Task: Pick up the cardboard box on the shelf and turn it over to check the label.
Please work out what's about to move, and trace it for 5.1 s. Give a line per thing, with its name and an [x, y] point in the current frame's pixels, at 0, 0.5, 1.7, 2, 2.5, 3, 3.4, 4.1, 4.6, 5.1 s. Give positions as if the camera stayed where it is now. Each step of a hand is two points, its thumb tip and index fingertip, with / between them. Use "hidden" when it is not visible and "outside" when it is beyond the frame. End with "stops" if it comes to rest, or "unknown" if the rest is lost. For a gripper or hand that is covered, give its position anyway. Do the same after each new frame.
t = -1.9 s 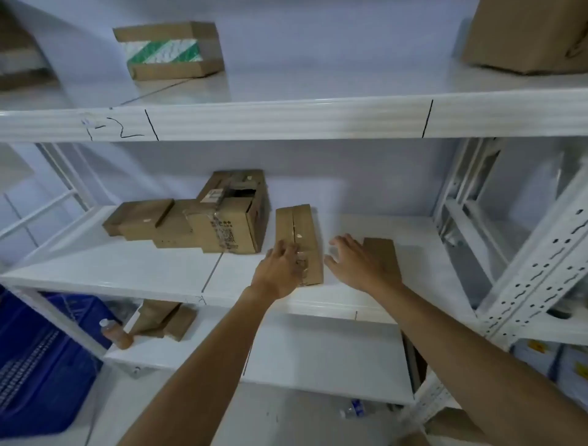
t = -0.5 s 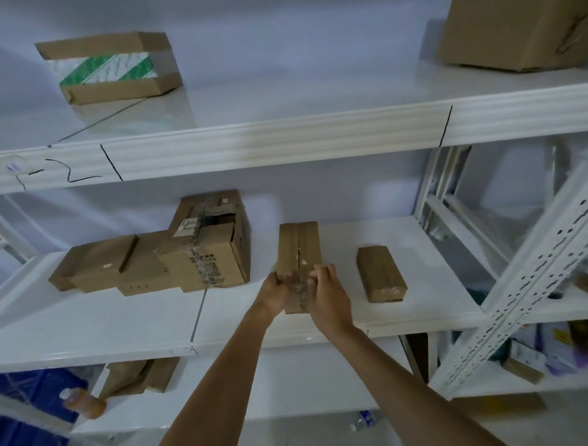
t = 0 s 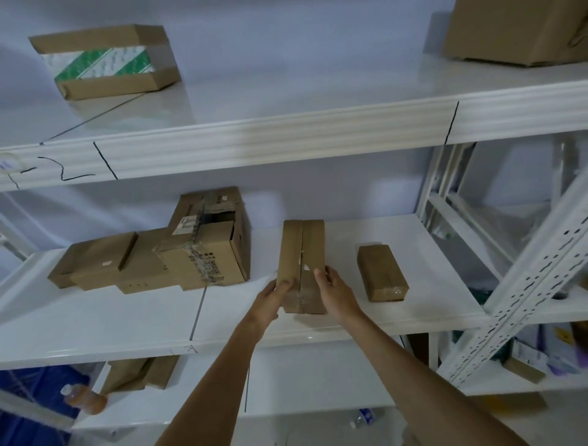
larger cardboard box with shipping label and handwritten numbers: [302, 265] [293, 263] [293, 272] [303, 280] [313, 292] [275, 284] [287, 277] [299, 269] [305, 276] [304, 282]
left hand: [291, 278]/[291, 277] [266, 285]/[277, 284] [297, 306]/[279, 291] [310, 315]/[294, 293] [299, 315]/[306, 303] [258, 303]/[270, 297] [262, 301]/[275, 294] [260, 302]/[264, 279] [269, 304]/[264, 279] [271, 315]/[264, 288]
right hand: [317, 268]/[318, 267] [318, 279]/[316, 260] [300, 325]/[319, 282] [290, 342]/[312, 285] [276, 352]/[287, 298] [327, 309]/[338, 277] [341, 299]/[326, 293] [344, 323]/[328, 295] [352, 331]/[330, 296] [348, 325]/[328, 301]

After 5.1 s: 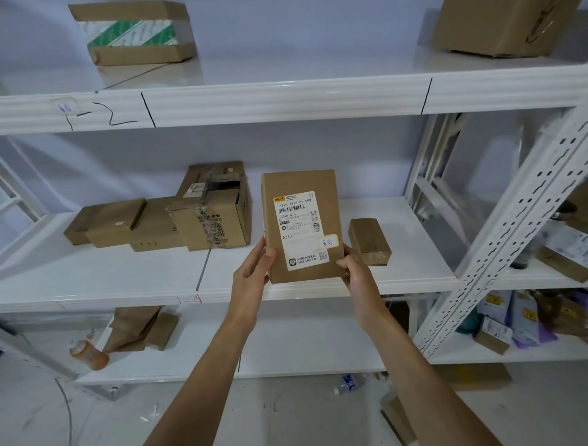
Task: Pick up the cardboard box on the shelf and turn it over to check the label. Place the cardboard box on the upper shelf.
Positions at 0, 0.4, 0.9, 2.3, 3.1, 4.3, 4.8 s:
larger cardboard box with shipping label and handwritten numbers: [303, 226] [316, 234] [310, 230] [304, 230] [285, 219] [192, 197] [56, 103]
left hand: [275, 250]/[268, 234] [317, 272]/[281, 241] [285, 253]/[282, 240] [265, 253]/[273, 240] [236, 250]/[244, 232] [82, 251]/[125, 227] outside
right hand: [337, 263]/[322, 245] [344, 257]/[338, 255] [339, 245]/[331, 246] [330, 257]/[329, 247] [313, 251]/[310, 237] [236, 241]/[214, 243] outside/[54, 128]

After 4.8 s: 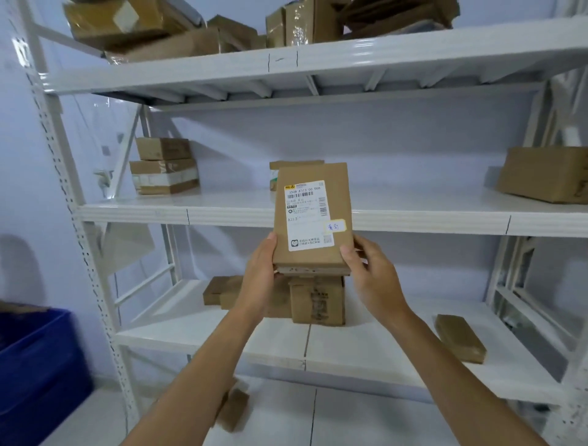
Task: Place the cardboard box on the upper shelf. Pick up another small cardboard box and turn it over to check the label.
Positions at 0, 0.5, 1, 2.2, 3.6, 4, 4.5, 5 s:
larger cardboard box with shipping label and handwritten numbers: [313, 218] [266, 179] [276, 187] [292, 185] stops
left hand: [273, 236]/[289, 239] [221, 189]/[236, 194] [258, 179]/[258, 178] [256, 217]/[255, 201] [453, 354]/[457, 350] [447, 350]/[446, 347] [457, 338]/[454, 340] [455, 342]/[434, 340]
right hand: [346, 245]/[341, 231] [254, 203]/[266, 184] [271, 178]/[288, 172] [290, 218]/[301, 211] [493, 353]/[494, 341] [487, 354]/[487, 348] [485, 342]/[488, 336] [485, 347]/[489, 348]

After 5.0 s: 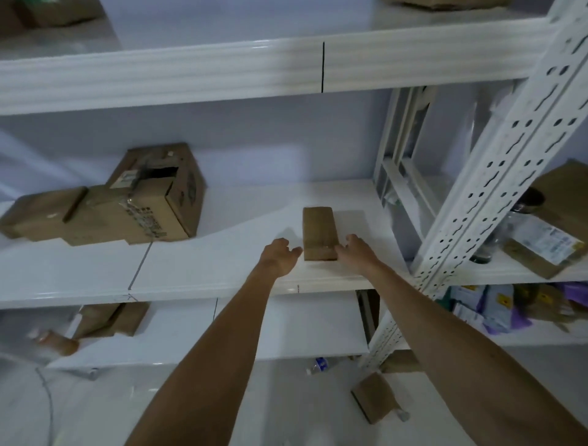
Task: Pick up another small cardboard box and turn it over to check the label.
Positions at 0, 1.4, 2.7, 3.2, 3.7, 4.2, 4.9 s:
small flat cardboard box with shipping label: [320, 233] [282, 228] [259, 228] [260, 232] [260, 234] [271, 224] [259, 228]
left hand: [300, 248]/[285, 244] [267, 240]/[261, 248] [244, 249]/[251, 245] [246, 254]/[253, 250] [243, 253]/[253, 246] [253, 248]/[243, 230] [255, 245]/[251, 230]
right hand: [337, 245]/[347, 241] [297, 251]/[292, 249] [283, 261]/[271, 246] [281, 267]/[271, 250] [262, 258]/[268, 243] [261, 248]/[288, 231] [254, 262]/[270, 231]

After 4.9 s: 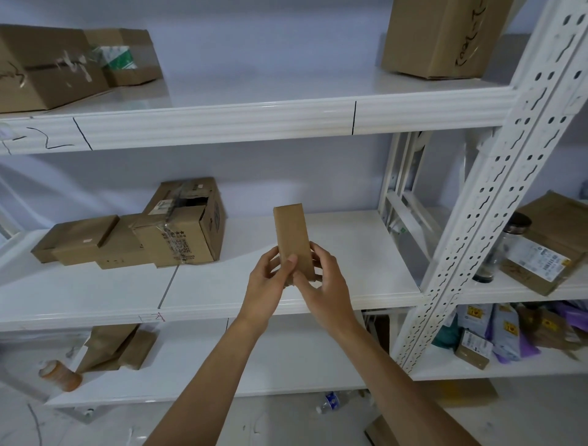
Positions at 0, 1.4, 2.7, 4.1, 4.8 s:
small flat cardboard box with shipping label: [294, 243] [294, 244] [294, 266] [301, 241] [300, 231]
left hand: [293, 256]/[286, 245] [285, 266]/[288, 262] [270, 261]/[274, 270] [274, 258]/[276, 245] [278, 258]/[277, 238]
right hand: [294, 269]/[304, 245] [309, 259]/[317, 250] [319, 253]/[320, 254] [312, 257]/[313, 243] [313, 251]/[316, 232]

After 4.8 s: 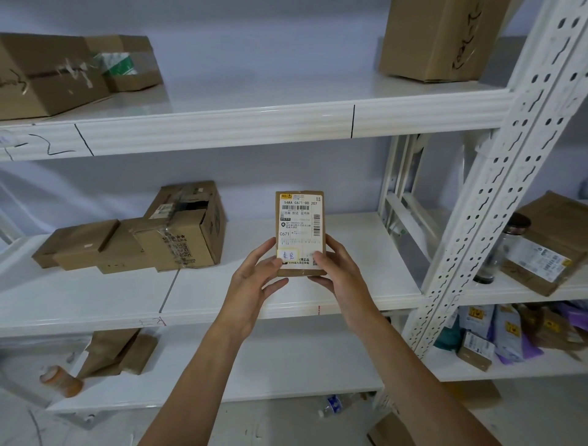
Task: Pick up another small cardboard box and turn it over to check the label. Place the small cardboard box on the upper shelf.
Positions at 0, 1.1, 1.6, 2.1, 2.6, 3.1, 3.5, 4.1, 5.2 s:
small flat cardboard box with shipping label: [300, 234] [295, 230] [299, 236] [299, 228] [301, 215] [279, 228] [248, 233] [204, 233] outside
left hand: [279, 261]/[277, 241] [276, 264]/[287, 252] [280, 260]/[285, 253] [276, 256]/[278, 245] [279, 251]/[279, 235] [260, 256]/[259, 239] [230, 257]/[229, 239] [178, 263]/[181, 242] outside
right hand: [314, 253]/[316, 235] [295, 260]/[317, 237] [309, 261]/[309, 252] [315, 255]/[312, 243] [322, 249]/[317, 231] [289, 252]/[294, 237] [255, 254]/[268, 239] [215, 262]/[226, 237] outside

